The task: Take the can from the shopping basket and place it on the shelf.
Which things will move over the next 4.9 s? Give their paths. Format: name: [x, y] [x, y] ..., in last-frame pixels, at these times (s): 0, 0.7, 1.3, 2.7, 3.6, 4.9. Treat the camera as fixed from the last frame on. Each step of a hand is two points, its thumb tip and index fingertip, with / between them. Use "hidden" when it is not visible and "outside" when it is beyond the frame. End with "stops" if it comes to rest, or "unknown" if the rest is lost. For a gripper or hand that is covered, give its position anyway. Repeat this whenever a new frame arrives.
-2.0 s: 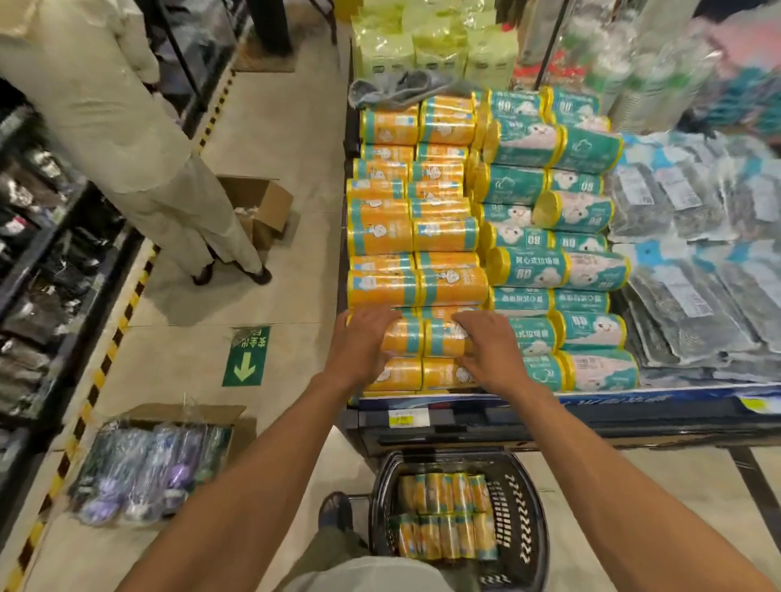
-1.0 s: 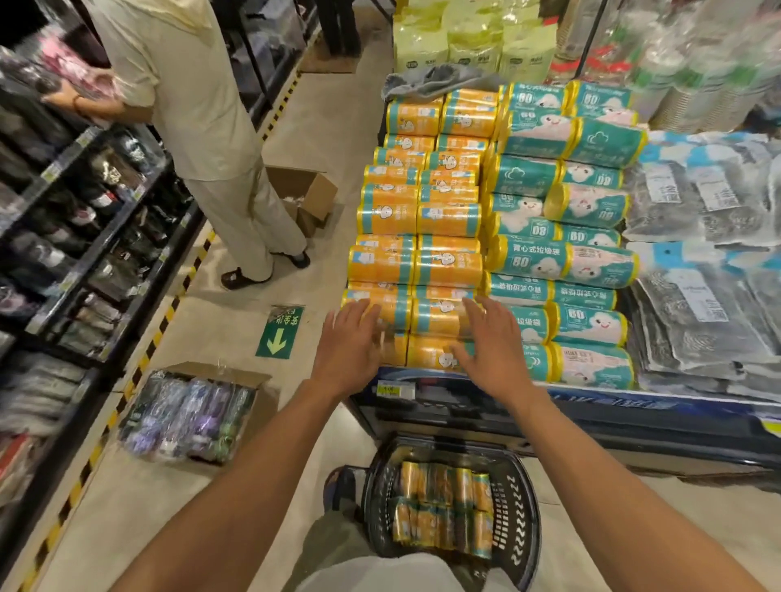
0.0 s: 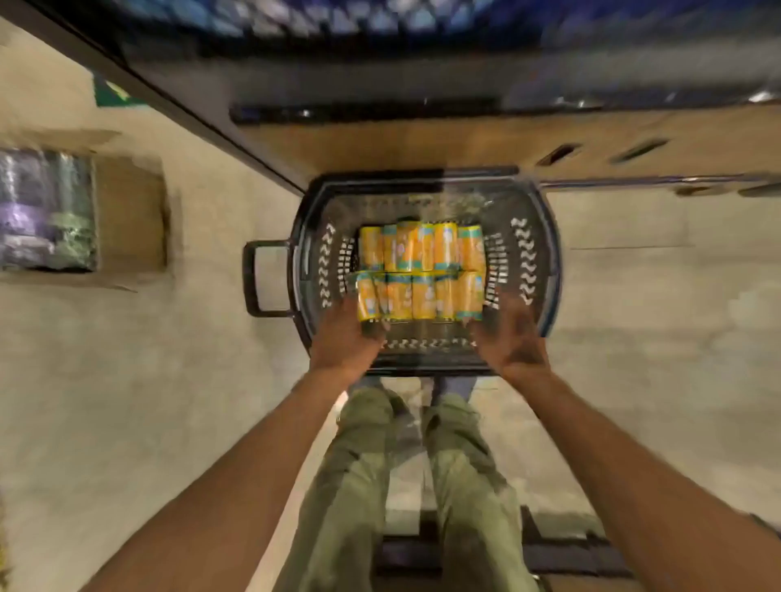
orange can with teal band: [369, 297] [370, 294] [382, 309] hidden hidden hidden
left hand: [386, 322]/[368, 296] [382, 304]/[349, 277] [400, 322]/[380, 294] unknown
right hand: [469, 319]/[500, 291] [454, 300]/[479, 294] [448, 308]/[475, 294] unknown

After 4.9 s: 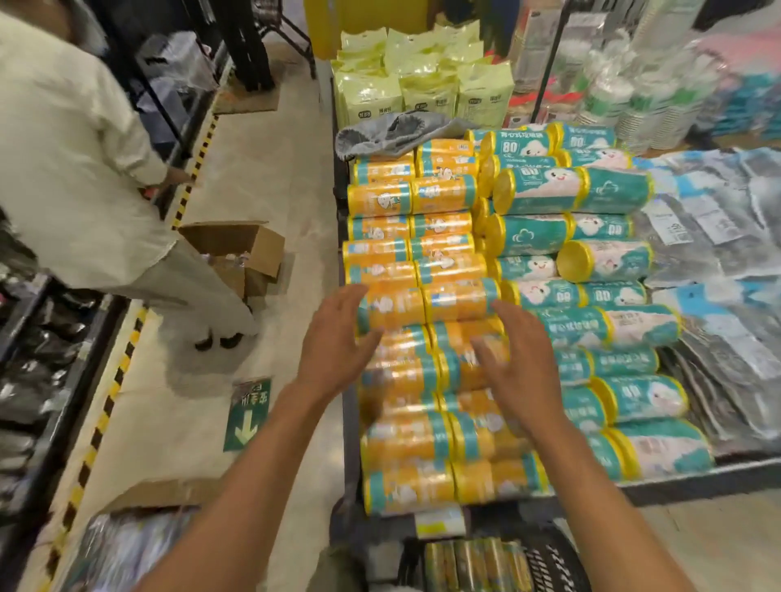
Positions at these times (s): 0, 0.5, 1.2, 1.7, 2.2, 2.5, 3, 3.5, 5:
orange can with teal band: hidden hidden outside outside outside outside outside outside [381, 219]
orange can with teal band: hidden hidden outside outside outside outside outside outside [440, 207]
left hand: [379, 325]/[365, 288] outside/[436, 551] outside outside outside outside outside outside [382, 255]/[375, 219]
right hand: [476, 337]/[493, 307] outside/[599, 549] outside outside outside outside outside outside [442, 254]/[456, 216]

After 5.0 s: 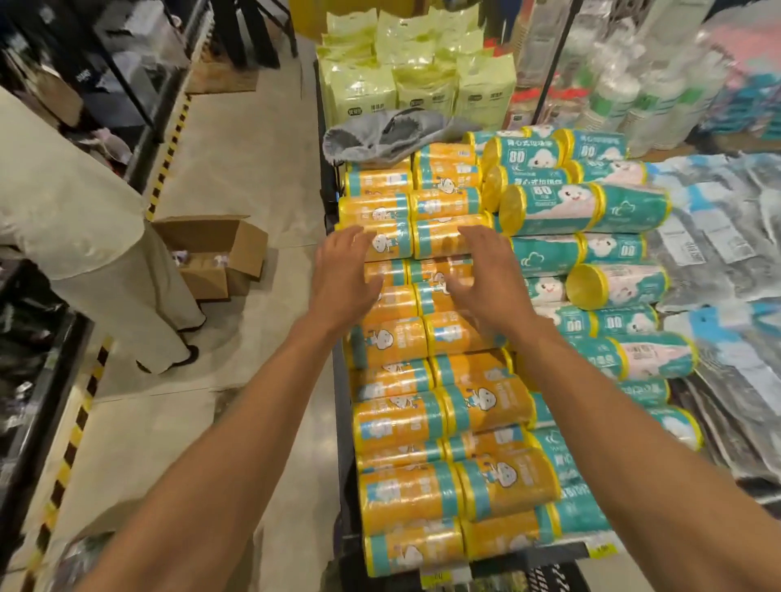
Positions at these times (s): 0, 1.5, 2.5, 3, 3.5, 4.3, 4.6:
orange can with teal band: hidden [495, 584] outside outside outside [392, 269] [390, 267]
orange can with teal band: hidden outside outside outside outside [450, 266] [448, 264]
left hand: [380, 277]/[372, 237] outside/[480, 590] outside outside outside/[494, 568] [383, 293]/[388, 250] [383, 293]/[382, 251]
right hand: [446, 277]/[462, 235] outside outside outside outside/[674, 584] [450, 293]/[443, 249] [446, 294]/[441, 246]

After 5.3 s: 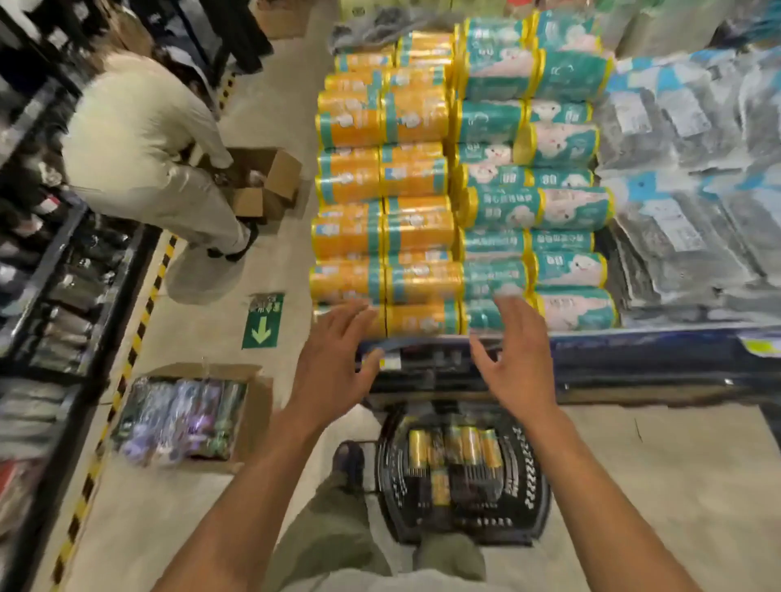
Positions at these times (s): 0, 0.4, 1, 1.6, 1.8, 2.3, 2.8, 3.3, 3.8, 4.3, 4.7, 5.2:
orange can with teal band: [419, 448] [419, 448] [426, 455] [424, 458] [431, 462] [443, 453] [381, 383] [347, 179] [360, 154] [351, 154] stops
orange can with teal band: [439, 487] [439, 487] [445, 489] [443, 489] [453, 495] [498, 496] [476, 404] [413, 175] [409, 147] [419, 146] stops
left hand: [382, 355]/[376, 319] [435, 473]/[436, 447] [427, 468]/[418, 458] [431, 472]/[417, 458] [434, 477]/[424, 464] [441, 482]/[434, 444] [378, 414]/[360, 359] [333, 209]/[334, 164] [351, 176]/[350, 134] [346, 208]/[338, 177] [374, 402]/[365, 365] [440, 496]/[429, 471]
right hand: [476, 346]/[500, 311] [484, 475]/[506, 455] [441, 483]/[457, 480] [433, 489]/[450, 485] [443, 495]/[459, 492] [479, 511]/[511, 495] [466, 428]/[488, 380] [426, 209]/[427, 166] [417, 176]/[409, 131] [430, 207]/[444, 172] [482, 422]/[500, 389] [492, 501]/[514, 481]

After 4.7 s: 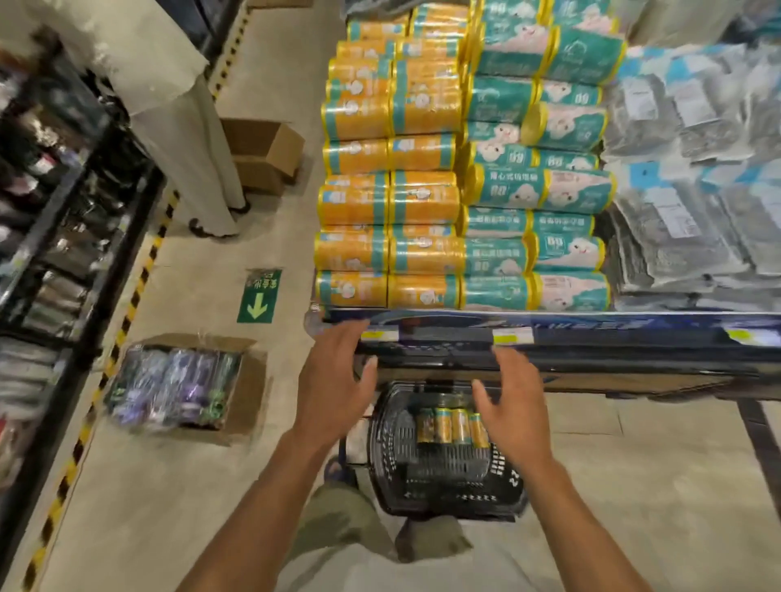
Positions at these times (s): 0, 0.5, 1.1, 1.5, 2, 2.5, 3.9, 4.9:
orange can with teal band: [425, 426] [425, 426] [425, 426] [426, 420] [417, 443] [432, 461] [363, 160] [349, 137]
orange can with teal band: [461, 426] [461, 426] [461, 426] [463, 427] [456, 443] [480, 469] [428, 164] [420, 145]
left hand: [374, 355]/[366, 320] [430, 455]/[421, 433] [435, 436]/[431, 431] [426, 431]/[424, 427] [425, 452]/[414, 443] [434, 476]/[425, 458] [353, 182]/[356, 138] [357, 187]/[352, 152]
right hand: [476, 382]/[495, 352] [480, 461]/[501, 445] [469, 441]/[480, 438] [458, 440]/[465, 437] [445, 448]/[461, 449] [465, 476]/[485, 473] [440, 198]/[442, 149] [443, 204]/[460, 164]

